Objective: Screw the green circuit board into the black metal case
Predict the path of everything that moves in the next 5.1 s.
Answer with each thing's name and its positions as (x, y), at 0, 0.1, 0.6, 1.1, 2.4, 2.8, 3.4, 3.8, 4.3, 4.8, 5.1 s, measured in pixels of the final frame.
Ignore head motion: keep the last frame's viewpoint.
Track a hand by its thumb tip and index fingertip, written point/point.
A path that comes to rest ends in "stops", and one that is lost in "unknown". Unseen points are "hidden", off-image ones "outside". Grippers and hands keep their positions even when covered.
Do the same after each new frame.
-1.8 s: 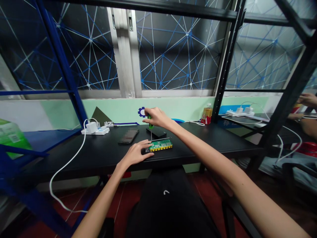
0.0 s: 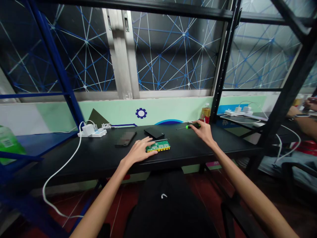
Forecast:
green and black screwdriver: (190, 126) (190, 130) (186, 137) (189, 138) stops
green circuit board in black metal base: (158, 145) (160, 145) (161, 145) (174, 128) (186, 129) (173, 142) (166, 148) stops
black metal case cover: (154, 134) (154, 134) (154, 134) (154, 134) (153, 136) (152, 145) (155, 152) stops
left hand: (157, 152)/(156, 144) (160, 153)/(159, 143) (160, 149)/(159, 144) (173, 121)/(174, 127) (150, 126)/(158, 128) (153, 132)/(155, 136) (161, 135)/(163, 139) (159, 134)/(160, 143) (157, 135)/(160, 141) (158, 135)/(160, 142) (164, 137)/(164, 140)
right hand: (191, 125)/(192, 125) (191, 130)/(192, 128) (188, 134)/(189, 130) (178, 131)/(181, 137) (190, 126)/(195, 135) (177, 136)/(183, 144) (170, 143)/(177, 149) (170, 143)/(177, 150) (170, 143)/(177, 150) (170, 143)/(177, 150) (170, 142)/(174, 149)

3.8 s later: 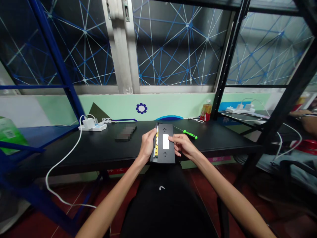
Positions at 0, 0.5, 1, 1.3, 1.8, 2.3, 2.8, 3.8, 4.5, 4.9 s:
black metal case cover: (154, 147) (154, 145) (154, 145) (155, 147) (155, 147) (154, 146) (154, 145) (153, 149) (155, 135) (157, 133)
left hand: (157, 128)/(159, 137) (156, 129)/(158, 136) (156, 130)/(158, 137) (163, 131)/(162, 134) (161, 130)/(163, 130) (160, 130)/(163, 126) (159, 129)/(161, 124) (160, 131)/(161, 124) (165, 136)/(163, 123) (165, 137)/(161, 122)
right hand: (168, 138)/(175, 144) (169, 137)/(175, 144) (168, 137)/(175, 144) (168, 136)/(172, 143) (168, 137)/(173, 146) (166, 140)/(172, 149) (168, 138)/(174, 147) (166, 141)/(174, 150) stops

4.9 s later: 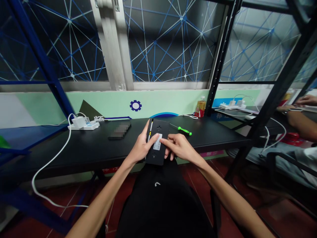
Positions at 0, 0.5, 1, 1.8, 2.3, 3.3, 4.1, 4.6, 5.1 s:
green circuit board in black metal base: (157, 142) (155, 141) (168, 155) (143, 132) (143, 131) (151, 140) stops
black metal case cover: (148, 132) (146, 130) (161, 141) (134, 124) (146, 128) (152, 137) stops
left hand: (158, 134)/(154, 119) (157, 132)/(155, 123) (171, 141)/(168, 130) (144, 124)/(139, 115) (140, 134)/(143, 127) (148, 141)/(153, 138) (152, 133)/(151, 132) stops
right hand: (159, 140)/(168, 148) (159, 137)/(165, 147) (176, 132)/(176, 112) (184, 119)/(187, 118) (184, 126)/(187, 126) (182, 124)/(185, 126) (180, 124)/(180, 127) (179, 124)/(179, 127) (178, 126)/(179, 128)

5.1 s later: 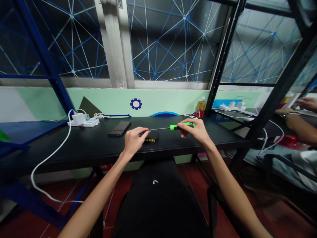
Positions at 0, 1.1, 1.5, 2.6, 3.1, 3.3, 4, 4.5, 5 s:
green and black screwdriver: (176, 127) (177, 127) (179, 126) (185, 123) (183, 124) (183, 126) (182, 129) (178, 130) (177, 131)
left hand: (149, 130)/(150, 132) (149, 132)/(151, 132) (151, 131)/(152, 132) (154, 137)/(156, 128) (158, 142)/(157, 134) (155, 140)/(155, 134) (153, 144)/(152, 133) stops
right hand: (178, 125)/(179, 127) (179, 124)/(180, 128) (181, 123)/(183, 126) (188, 119)/(188, 122) (185, 122)/(186, 124) (184, 124)/(184, 126) (182, 126)/(183, 128) (178, 128)/(179, 130) (178, 128)/(179, 130)

